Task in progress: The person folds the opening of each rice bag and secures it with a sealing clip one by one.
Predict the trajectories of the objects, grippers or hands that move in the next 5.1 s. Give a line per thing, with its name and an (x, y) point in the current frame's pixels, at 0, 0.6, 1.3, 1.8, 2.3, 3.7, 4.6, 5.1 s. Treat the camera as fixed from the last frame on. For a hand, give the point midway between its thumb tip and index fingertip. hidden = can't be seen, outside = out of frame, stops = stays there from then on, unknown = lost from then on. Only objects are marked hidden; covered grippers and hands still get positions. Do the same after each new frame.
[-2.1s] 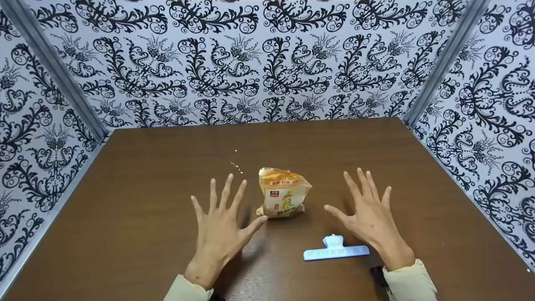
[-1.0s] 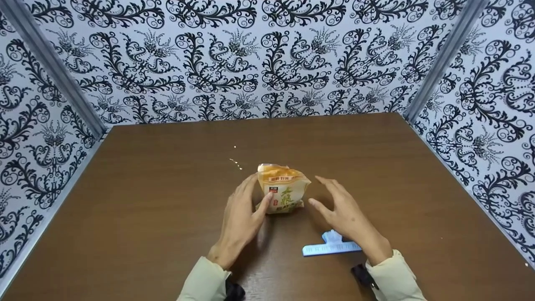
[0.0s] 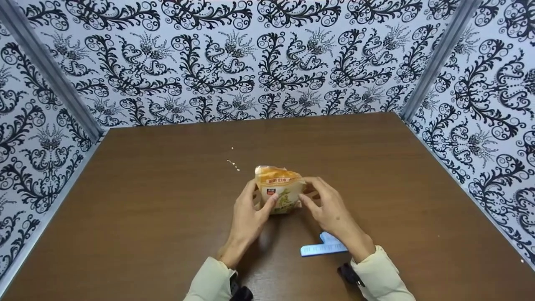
left hand: (274, 188) (275, 189) (274, 186) (276, 184) (278, 182) (280, 181) stops

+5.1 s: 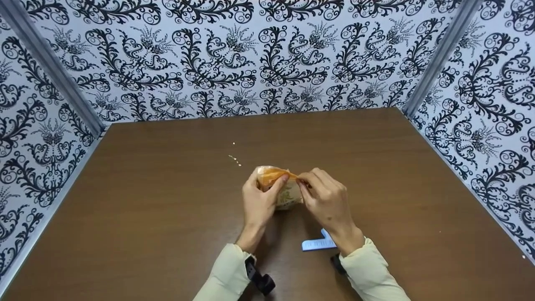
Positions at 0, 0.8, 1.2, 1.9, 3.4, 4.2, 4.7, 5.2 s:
right hand: (299, 183) (302, 185) (299, 184) (296, 177) (292, 176) stops

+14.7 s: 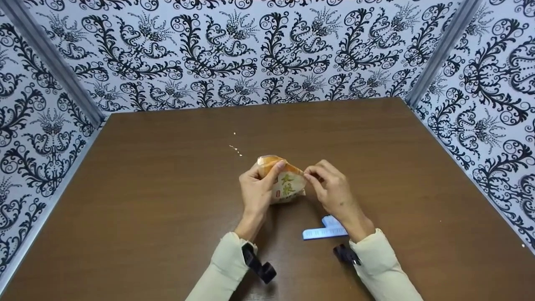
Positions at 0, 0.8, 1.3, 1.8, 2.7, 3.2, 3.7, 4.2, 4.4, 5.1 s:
light blue sealing clip: (334, 230) (334, 230) (334, 230) (334, 230) (334, 230) (334, 230) (335, 229) (332, 215) (334, 213) (336, 189)
right hand: (306, 177) (309, 179) (310, 180) (310, 180) (315, 186) (328, 213) (330, 224) (329, 207) (331, 202) (339, 187)

